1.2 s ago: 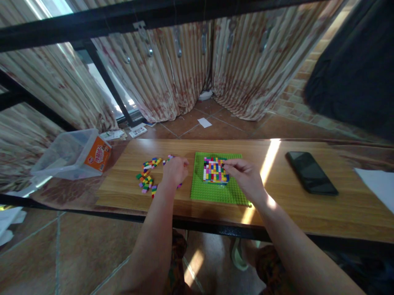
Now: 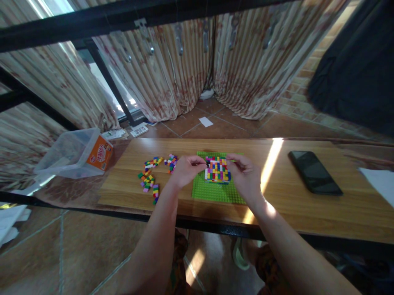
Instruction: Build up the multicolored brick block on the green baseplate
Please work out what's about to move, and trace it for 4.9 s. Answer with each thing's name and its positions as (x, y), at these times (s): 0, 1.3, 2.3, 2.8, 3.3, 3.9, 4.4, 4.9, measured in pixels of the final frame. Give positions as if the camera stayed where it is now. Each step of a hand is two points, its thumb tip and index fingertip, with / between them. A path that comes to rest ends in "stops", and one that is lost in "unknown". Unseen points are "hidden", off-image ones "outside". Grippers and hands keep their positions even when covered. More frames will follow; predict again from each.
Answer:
left hand: (206, 166)/(206, 167) (210, 169)/(207, 170) (165, 163)/(167, 162) (165, 162)/(166, 162) (166, 158)/(168, 156) (165, 158)/(168, 158) (199, 162)/(202, 163) (205, 166)/(209, 166)
right hand: (228, 162)/(225, 158) (223, 166)/(220, 164) (223, 168)/(219, 167) stops

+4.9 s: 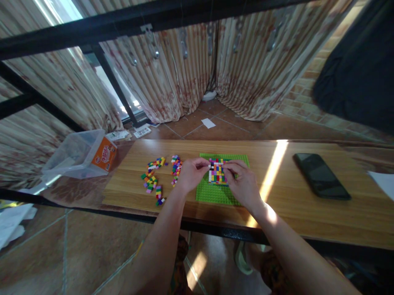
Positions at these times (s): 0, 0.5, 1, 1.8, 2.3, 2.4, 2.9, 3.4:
left hand: (208, 168)/(212, 168) (208, 167)/(212, 168) (207, 168)/(212, 170) (208, 166)/(210, 171) (209, 165)/(210, 170) (209, 165)/(210, 170) (206, 165)/(210, 171) (219, 186)/(217, 172)
right hand: (226, 168)/(219, 169) (226, 169)/(220, 169) (226, 169)/(220, 169) (226, 169)/(220, 169) (226, 169)/(220, 169) (226, 169)/(220, 169) (228, 167)/(224, 164) (233, 161)/(229, 159)

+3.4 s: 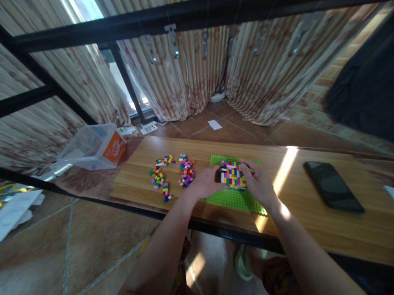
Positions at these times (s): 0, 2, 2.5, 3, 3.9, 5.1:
pile of loose colorful bricks: (172, 173) (163, 171) (166, 171) stops
left hand: (227, 187)/(225, 173) (194, 149)/(204, 142) (189, 152)/(197, 145) (195, 153)/(203, 147) (202, 155)/(210, 150) (179, 143)/(185, 140)
right hand: (243, 164)/(238, 162) (168, 176)/(166, 164) unknown

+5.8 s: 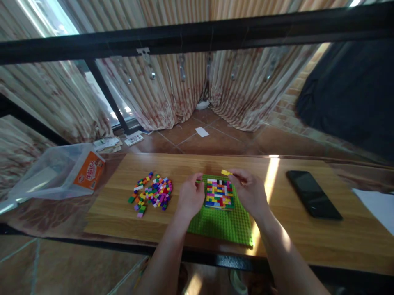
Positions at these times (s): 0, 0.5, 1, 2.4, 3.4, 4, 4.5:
green baseplate with multicolored brick block: (220, 206) (222, 204) (223, 204) (227, 204) (240, 207) (221, 196) (221, 196)
long yellow brick: (226, 173) (239, 176) (235, 176) (232, 178) (231, 182) stops
left hand: (201, 183)/(203, 175) (222, 209)/(218, 175) (222, 208)/(216, 175) (219, 206)/(214, 175) (230, 213)/(226, 182) stops
right hand: (231, 175)/(226, 173) (242, 179)/(239, 177) (239, 180)/(234, 177) (236, 180)/(232, 178) (236, 184)/(231, 183) stops

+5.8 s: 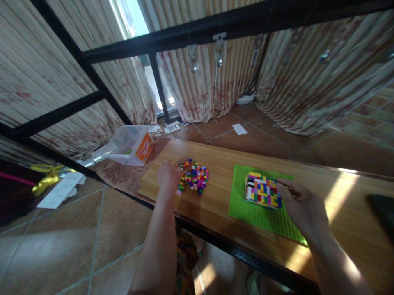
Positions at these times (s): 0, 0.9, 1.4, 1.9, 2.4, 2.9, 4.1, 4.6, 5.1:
white brick: hidden hidden (256, 187) (257, 187) (261, 175) (254, 175) stops
small purple brick: hidden hidden hidden hidden hidden hidden hidden (250, 176) (257, 180)
left hand: (177, 168)/(169, 161) (238, 179)/(234, 174) (260, 184)/(258, 183) (262, 185)/(258, 188) (241, 174)/(244, 175) (244, 180)/(250, 175) (246, 183)/(251, 176) (246, 177)/(248, 165) (255, 183)/(256, 166)
right hand: (276, 184)/(273, 182) (271, 185)/(265, 180) (257, 190)/(250, 185) (262, 188)/(255, 185) (268, 178)/(262, 176) (260, 175)/(256, 174) (261, 179)/(254, 176) (269, 180)/(261, 172) (259, 182)/(251, 178)

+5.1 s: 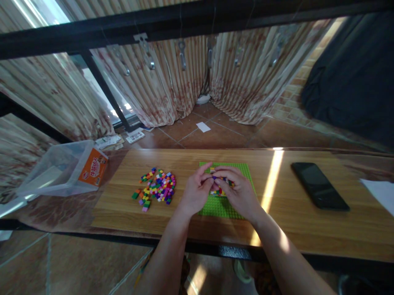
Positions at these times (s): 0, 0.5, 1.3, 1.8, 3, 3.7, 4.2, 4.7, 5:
small purple brick: (214, 178) (228, 167) (222, 169) stops
small blue brick: hidden hidden hidden hidden hidden (208, 177) (216, 177) (221, 175) (229, 169)
left hand: (215, 180)/(214, 164) (205, 177)/(206, 167) (211, 181)/(213, 168) (210, 182)/(214, 169) (156, 173)/(159, 173) (206, 176)/(208, 174) (219, 175)/(218, 175) (218, 175)/(218, 173) (209, 178)/(210, 172)
right hand: (217, 179)/(210, 177) (229, 165)/(226, 166) (223, 169)/(220, 170) (222, 170)/(220, 170) (232, 169)/(230, 167) (227, 173)/(224, 167) (218, 182)/(214, 175) (223, 178)/(220, 174) (229, 171)/(227, 169)

